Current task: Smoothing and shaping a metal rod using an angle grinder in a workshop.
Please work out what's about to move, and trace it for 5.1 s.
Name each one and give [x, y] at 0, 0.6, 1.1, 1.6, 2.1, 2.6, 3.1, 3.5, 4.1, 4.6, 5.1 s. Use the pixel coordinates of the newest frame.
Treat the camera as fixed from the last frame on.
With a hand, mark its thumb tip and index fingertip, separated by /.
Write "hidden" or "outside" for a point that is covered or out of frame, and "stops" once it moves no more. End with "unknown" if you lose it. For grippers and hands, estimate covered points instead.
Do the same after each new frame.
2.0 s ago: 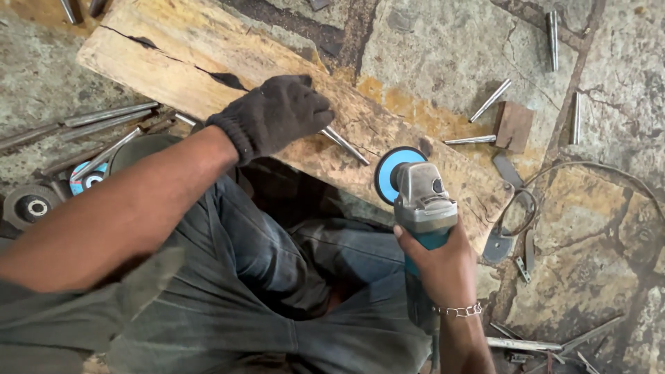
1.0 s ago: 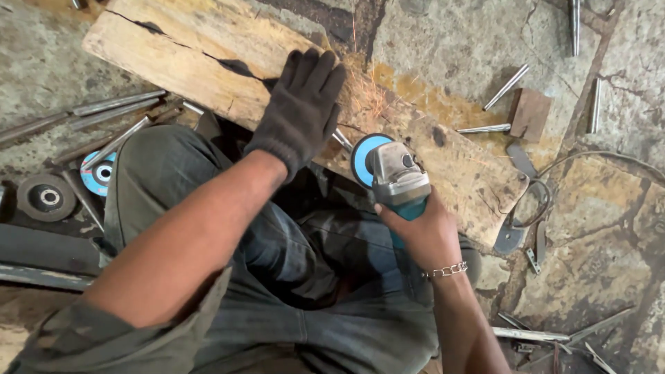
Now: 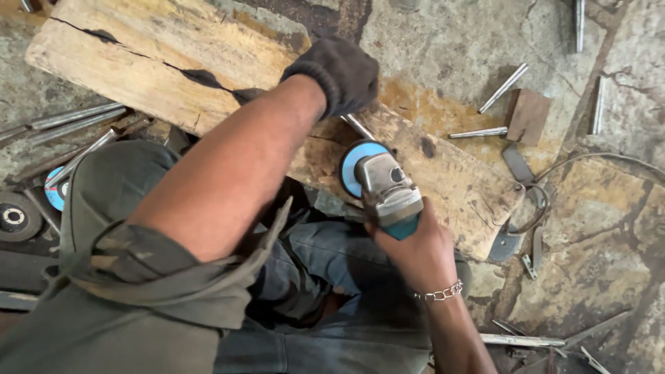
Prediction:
teal angle grinder: [396, 211] [413, 204] [389, 183] [395, 177] [417, 231] [423, 241] [402, 201] [388, 194] [387, 195] [403, 202] [406, 169]
shiny metal rod: [351, 121] [323, 138] [332, 115] [360, 97] [358, 119] [329, 138] [316, 145] [325, 132] [330, 107] [328, 134] [337, 108]
left hand: [368, 79]/[352, 83] [317, 99]/[317, 53] [341, 66]/[341, 27] [362, 44]/[340, 55] [344, 97]/[324, 91] [304, 115]/[308, 105] [321, 99]/[319, 51] [335, 85]/[339, 44] [362, 53]/[328, 71] [321, 101]/[316, 55] [342, 70]/[349, 16]
right hand: [369, 225]/[410, 199] [386, 214]/[424, 195] [362, 197]/[404, 174] [364, 191]/[409, 166] [386, 241]/[423, 220] [392, 247]/[430, 228] [373, 215]/[412, 191] [361, 209]/[398, 186] [359, 212]/[400, 184] [376, 216]/[415, 195] [379, 190]/[417, 155]

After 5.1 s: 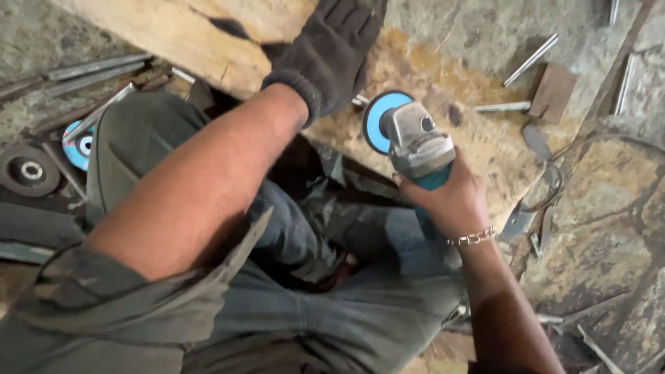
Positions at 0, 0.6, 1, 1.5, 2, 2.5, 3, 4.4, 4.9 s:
teal angle grinder: [425, 164] [420, 199] [452, 284] [445, 285] [439, 278] [459, 271] [454, 263] [442, 223] [451, 240]
shiny metal rod: [357, 100] [352, 90] [361, 123] [376, 195] outside outside [392, 289] [390, 308] outside
left hand: [365, 61]/[376, 6] [359, 44]/[348, 41] [359, 132]/[341, 117] [359, 231]/[372, 218] outside outside outside outside outside
right hand: [398, 184]/[436, 151] [397, 216]/[430, 190] [473, 295]/[433, 255] [475, 304]/[428, 260] [466, 297]/[436, 246] [475, 299]/[439, 254] [458, 284]/[435, 250] [434, 261]/[417, 235] [473, 265]/[445, 232]

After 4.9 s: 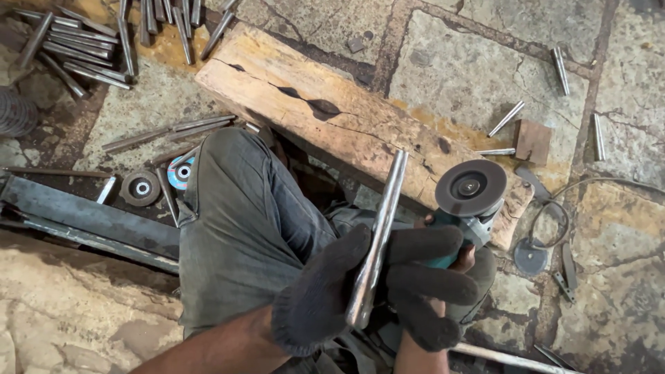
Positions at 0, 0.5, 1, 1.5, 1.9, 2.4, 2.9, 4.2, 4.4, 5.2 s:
teal angle grinder: [457, 229] [450, 239] [443, 241] [447, 239] [444, 239] [441, 241] [443, 244] [452, 252] [453, 249] [457, 211]
shiny metal rod: [378, 239] [369, 222] [378, 234] [386, 235] [387, 228] [377, 221] [372, 214] [377, 158] stops
left hand: [369, 289]/[371, 254] [355, 214]/[424, 226] [358, 232]/[415, 210] [374, 243]/[417, 219] [380, 238]/[393, 197] [379, 233]/[383, 201] [368, 217]/[359, 169] [363, 144]/[358, 134] [361, 146]/[363, 143] [374, 118]/[360, 96]
right hand: [480, 250]/[451, 222] [477, 248]/[442, 221] [470, 254]/[447, 217] [473, 253]/[443, 217] [472, 251]/[440, 215] [474, 251]/[434, 220] [474, 254]/[429, 226] [483, 264]/[440, 232] [484, 263]/[438, 234] [453, 208]/[450, 206]

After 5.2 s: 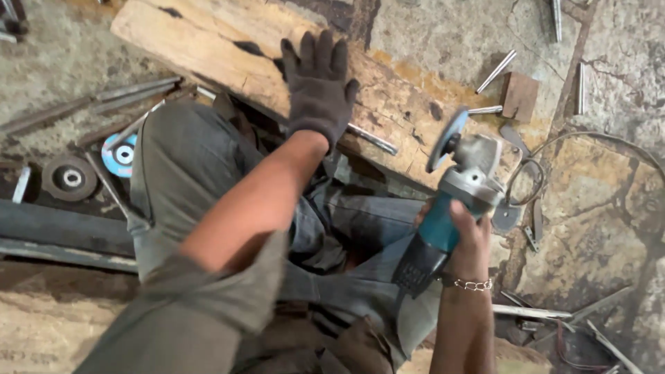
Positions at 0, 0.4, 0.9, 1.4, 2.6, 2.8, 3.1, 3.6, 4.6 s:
teal angle grinder: [457, 204] [420, 170] [402, 162] [412, 151] [438, 150] [443, 174] [443, 192] [438, 173] [455, 181]
shiny metal rod: [355, 130] [357, 124] [356, 129] [355, 134] [371, 122] [371, 125] [366, 135] [365, 136] [369, 106]
left hand: [357, 76]/[339, 41] [355, 70]/[344, 34] [354, 66]/[343, 27] [351, 93]/[339, 54] [354, 104]/[344, 63] [357, 100]/[346, 62] [358, 98]/[349, 65] [362, 103]/[352, 63] [340, 87]/[349, 83]
right hand: [456, 206]/[446, 192] [391, 182]/[436, 169] [375, 173]/[415, 164] [384, 161]/[425, 155] [407, 155]/[453, 157] [413, 176]/[454, 173] [415, 196]/[452, 193] [412, 183]/[455, 173] [426, 189]/[467, 176]

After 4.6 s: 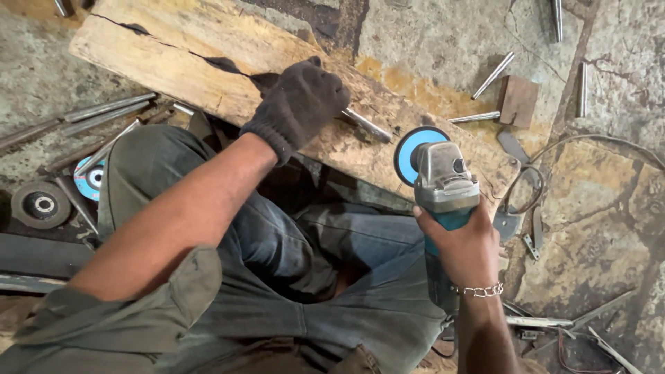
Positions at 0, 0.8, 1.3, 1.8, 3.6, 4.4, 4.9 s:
teal angle grinder: [447, 202] [421, 173] [413, 172] [423, 148] [422, 159] [395, 165] [415, 138]
shiny metal rod: [353, 116] [345, 132] [358, 107] [351, 130] [338, 125] [333, 116] [342, 119]
left hand: [321, 96]/[331, 91] [339, 98]/[337, 56] [361, 62]/[354, 27] [344, 111]/[346, 62] [337, 106]/[338, 61] [327, 72]/[319, 26] [334, 112]/[316, 58]
right hand: [417, 212]/[459, 194] [397, 192]/[434, 171] [391, 194]/[431, 165] [399, 169]/[436, 146] [396, 172]/[436, 159] [368, 183]/[412, 157] [386, 156]/[428, 141]

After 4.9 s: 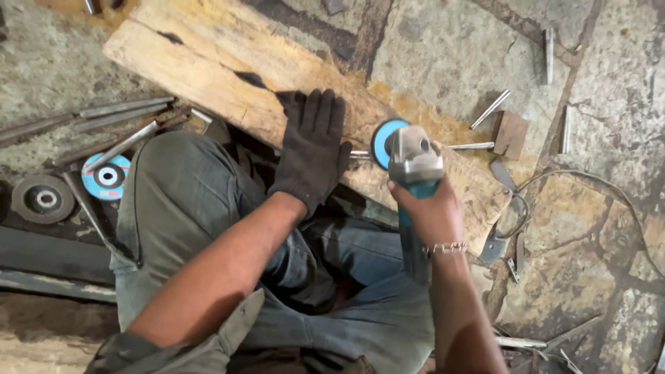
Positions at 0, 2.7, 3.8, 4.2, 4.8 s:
teal angle grinder: [417, 175] [402, 270] [411, 276] [416, 275] [426, 279]
shiny metal rod: [355, 155] [322, 179] [397, 254] outside outside
left hand: [348, 148]/[336, 102] [308, 162]/[302, 152] [353, 296]/[369, 306] outside outside
right hand: [392, 189]/[428, 178] [424, 299]/[391, 264] [435, 287]/[396, 254] [435, 295]/[396, 263] [435, 297]/[394, 280]

